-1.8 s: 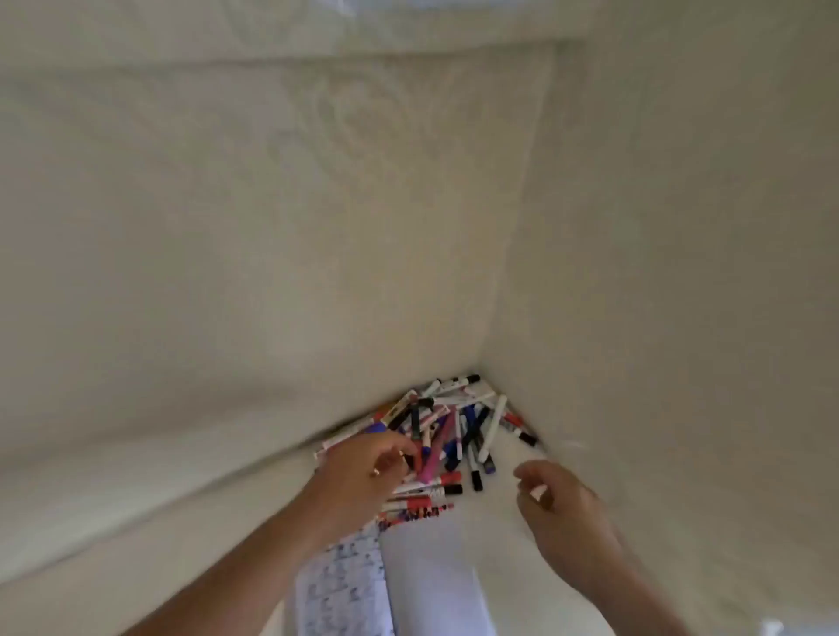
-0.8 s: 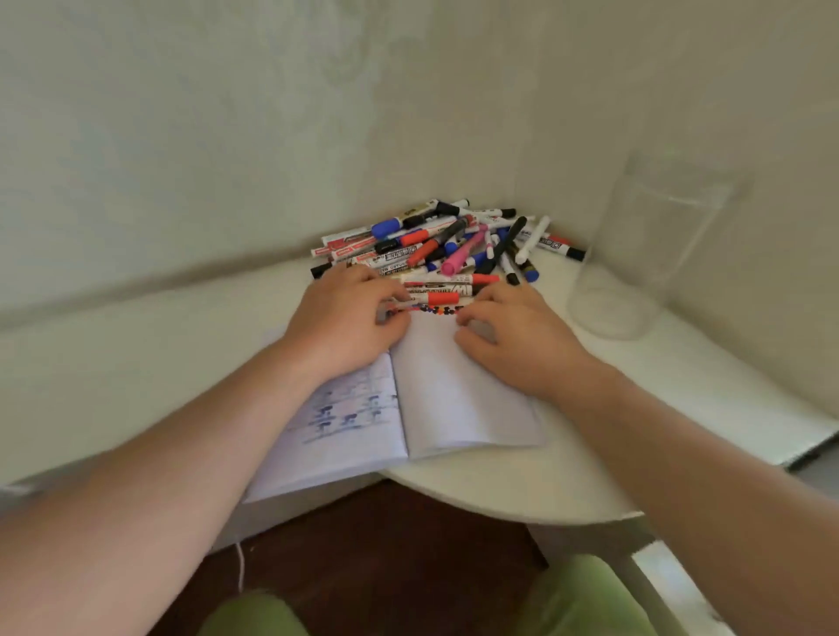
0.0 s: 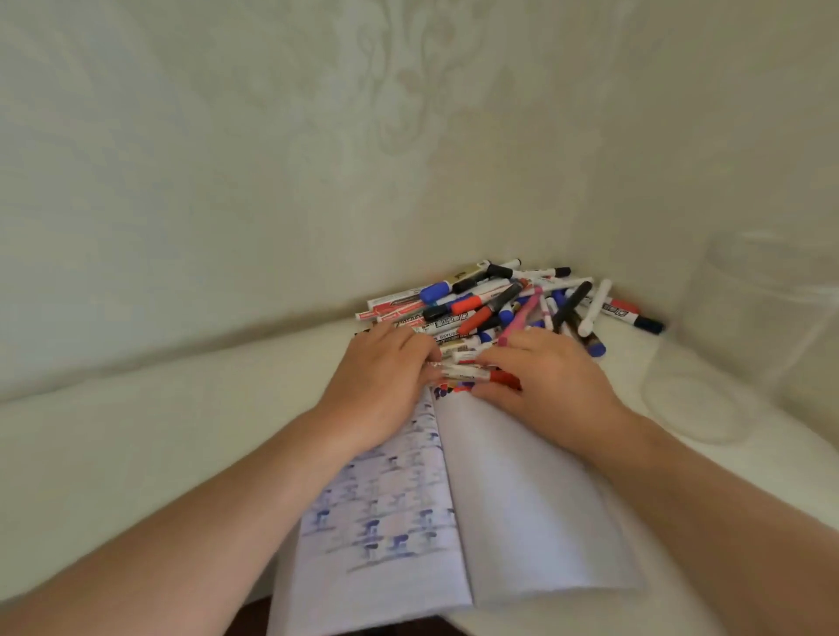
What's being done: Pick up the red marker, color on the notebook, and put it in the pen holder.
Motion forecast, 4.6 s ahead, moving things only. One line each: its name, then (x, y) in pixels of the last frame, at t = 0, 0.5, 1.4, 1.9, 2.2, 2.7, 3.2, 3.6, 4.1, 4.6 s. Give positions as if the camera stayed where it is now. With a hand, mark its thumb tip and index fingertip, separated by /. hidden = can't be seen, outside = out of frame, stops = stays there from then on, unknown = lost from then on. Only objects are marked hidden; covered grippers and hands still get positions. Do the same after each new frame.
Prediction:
red-capped marker: (475, 374) (550, 318) (557, 329) (591, 341) (585, 346) (591, 357) (576, 361) (576, 362) (580, 359) (566, 341)
left hand: (440, 367)/(433, 359) (504, 331)/(498, 322) (489, 349)/(476, 325) (528, 411)/(529, 365) (510, 424)/(522, 384) (490, 429)/(518, 389) (491, 430)/(515, 397) (491, 430)/(514, 396) (491, 433)/(516, 396) (462, 364)/(468, 344)
right hand: (476, 383)/(484, 363) (526, 301)/(525, 317) (533, 312)/(541, 327) (541, 338)/(560, 342) (537, 339)/(542, 349) (542, 363)/(565, 374) (527, 366)/(551, 379) (529, 369)/(551, 381) (532, 365)/(553, 378) (546, 338)/(538, 335)

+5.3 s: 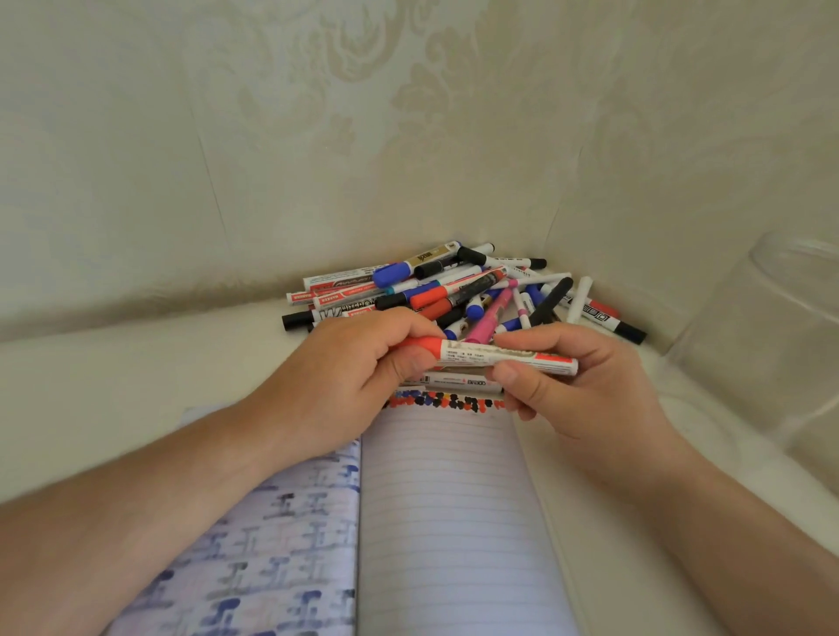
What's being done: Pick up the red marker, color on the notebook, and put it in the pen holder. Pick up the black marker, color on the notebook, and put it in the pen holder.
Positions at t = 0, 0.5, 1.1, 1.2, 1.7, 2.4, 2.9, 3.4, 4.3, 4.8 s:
red-capped marker: (488, 355) (502, 350) outside outside (709, 353) stops
black-capped marker: (459, 382) (459, 382) (459, 382) (459, 382) (459, 382) (520, 325) (517, 364) (531, 362) (575, 368) (572, 368)
left hand: (432, 343)/(450, 336) (444, 356)/(453, 327) (447, 377)/(433, 358) (449, 382)/(435, 357) (446, 390)/(452, 363) (460, 328)/(420, 255) (473, 371)/(485, 353) (482, 380)/(480, 345) (465, 439)/(484, 395) (467, 440)/(483, 397)
right hand: (501, 369)/(492, 345) (521, 337)/(542, 351) outside outside (758, 311)/(807, 310) (490, 341)/(499, 362) (502, 339)/(496, 363) (523, 346)/(516, 353) (520, 376)/(541, 389) (518, 379)/(537, 392)

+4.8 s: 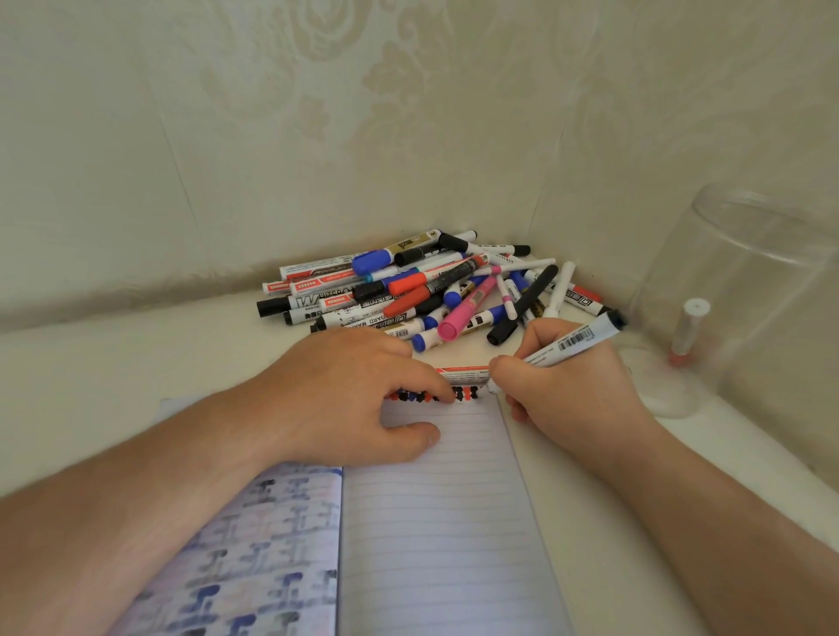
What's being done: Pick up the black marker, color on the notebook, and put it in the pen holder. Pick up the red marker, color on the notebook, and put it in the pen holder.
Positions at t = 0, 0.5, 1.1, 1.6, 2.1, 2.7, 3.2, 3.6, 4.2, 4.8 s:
black-capped marker: (553, 353) (559, 350) (549, 323) (528, 328) (497, 329) (778, 158) (747, 316) (695, 341) stops
red-capped marker: (475, 375) (475, 375) (475, 375) (475, 375) (475, 375) (475, 375) (482, 371) (481, 374) (482, 351) (499, 355)
left hand: (444, 426)/(463, 384) (440, 429)/(463, 386) (413, 347)/(412, 301) (416, 352)/(411, 320) (412, 346)/(420, 326) (442, 378)/(434, 343) (435, 361)/(417, 352) (427, 348)/(418, 329) (453, 375)/(446, 333) (468, 400)/(438, 347)
right hand: (498, 364)/(516, 377) (502, 364)/(520, 376) (576, 312)/(504, 314) (529, 324)/(518, 325) (497, 323)/(486, 310) (753, 134)/outside (832, 191)/(799, 215) (741, 224)/(720, 217) (457, 325)/(448, 341) (468, 336)/(496, 347)

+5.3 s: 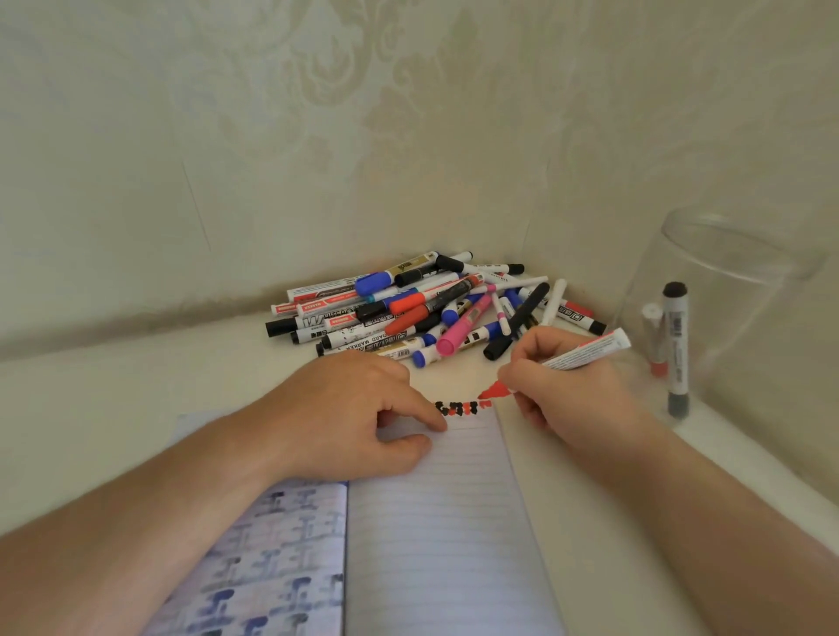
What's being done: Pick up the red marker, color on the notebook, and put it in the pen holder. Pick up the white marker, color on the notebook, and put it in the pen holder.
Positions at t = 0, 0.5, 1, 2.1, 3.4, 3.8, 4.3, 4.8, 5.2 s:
red-capped marker: (556, 365) (549, 368) (548, 372) (532, 349) (460, 329) outside (672, 359) stops
thin white marker with orange band: hidden hidden hidden hidden (375, 386) (391, 385) (406, 335) (432, 253) (466, 340)
left hand: (429, 442)/(455, 420) (434, 440)/(455, 422) (431, 442)/(455, 423) (413, 373)/(407, 339) (370, 294)/(392, 301) (404, 383)/(388, 377) (400, 375)/(371, 387) (425, 234)/(431, 226) (412, 350)/(419, 350)
right hand: (500, 375)/(516, 383) (499, 380)/(517, 389) (500, 386)/(517, 392) (534, 347)/(503, 343) (493, 345)/(503, 337) outside (798, 227)/(754, 247) (457, 355)/(453, 390) (477, 302)/(453, 332)

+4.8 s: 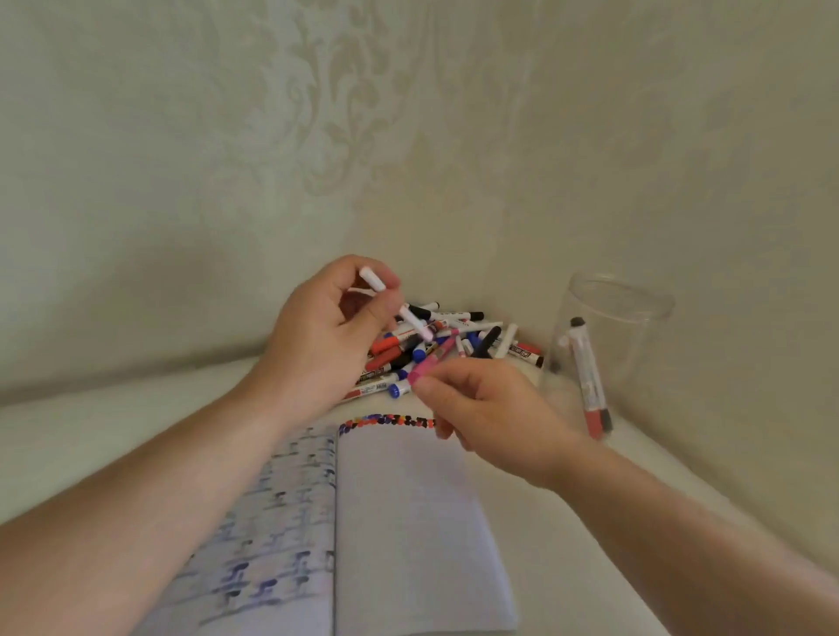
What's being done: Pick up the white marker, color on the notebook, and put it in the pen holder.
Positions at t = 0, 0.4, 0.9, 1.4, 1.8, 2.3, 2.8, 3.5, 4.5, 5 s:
thin white marker with orange band: (396, 304) (429, 370) (440, 377) (439, 382) (489, 344) (503, 393) (502, 397) (504, 395) (477, 371) (464, 376)
left hand: (392, 292)/(396, 286) (387, 381)/(393, 380) (405, 392)/(398, 401) (405, 393)/(406, 394) (405, 436)/(402, 397) (412, 440)/(415, 410) (413, 440)/(416, 412) (413, 440)/(418, 414) (369, 376)/(383, 366) (376, 379)/(386, 378)
right hand: (417, 376)/(415, 402) (436, 341)/(418, 364) (408, 365)/(427, 381) (400, 373)/(421, 390) (482, 319)/(470, 340) (461, 402)/(473, 405) (464, 410)/(480, 411) (467, 407)/(480, 410) (486, 370)/(459, 367) (468, 374)/(467, 372)

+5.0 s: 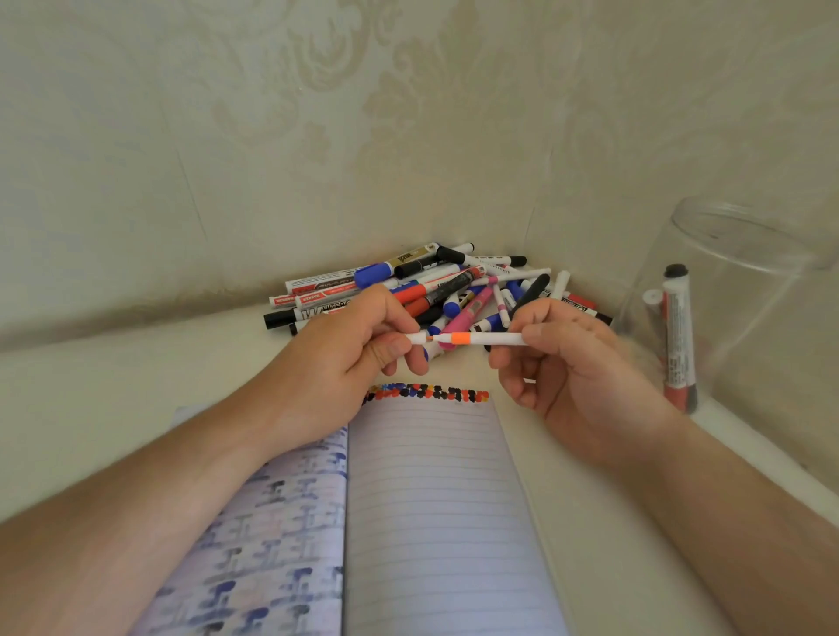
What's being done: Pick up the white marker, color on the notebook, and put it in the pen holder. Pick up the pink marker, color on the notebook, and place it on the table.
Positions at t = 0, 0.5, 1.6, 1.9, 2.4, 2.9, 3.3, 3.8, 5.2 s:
thin white marker with orange band: (511, 338) (485, 334) (740, 323) (721, 330) (691, 340) stops
pink marker: (467, 315) (467, 315) (481, 315) (458, 276) (502, 325) (496, 314) (553, 315) (552, 330) (487, 358)
open notebook: (346, 515) (346, 515) (434, 501) (438, 502) (438, 502) (438, 502) (439, 499) (425, 499) (423, 494)
left hand: (398, 340)/(410, 340) (408, 331)/(414, 341) (469, 334)/(476, 314) (410, 270)/(419, 276) (464, 344)/(477, 343) (461, 370)/(443, 312) (466, 465)/(440, 377) (443, 465)/(437, 390) (421, 440)/(457, 413)
right hand: (520, 338)/(521, 337) (504, 319)/(496, 337) (803, 200)/(757, 233) (738, 270)/(691, 285) (458, 319)/(479, 331) (465, 288)/(494, 311) (490, 304)/(510, 317) (488, 340)/(497, 340) (435, 366)/(462, 380)

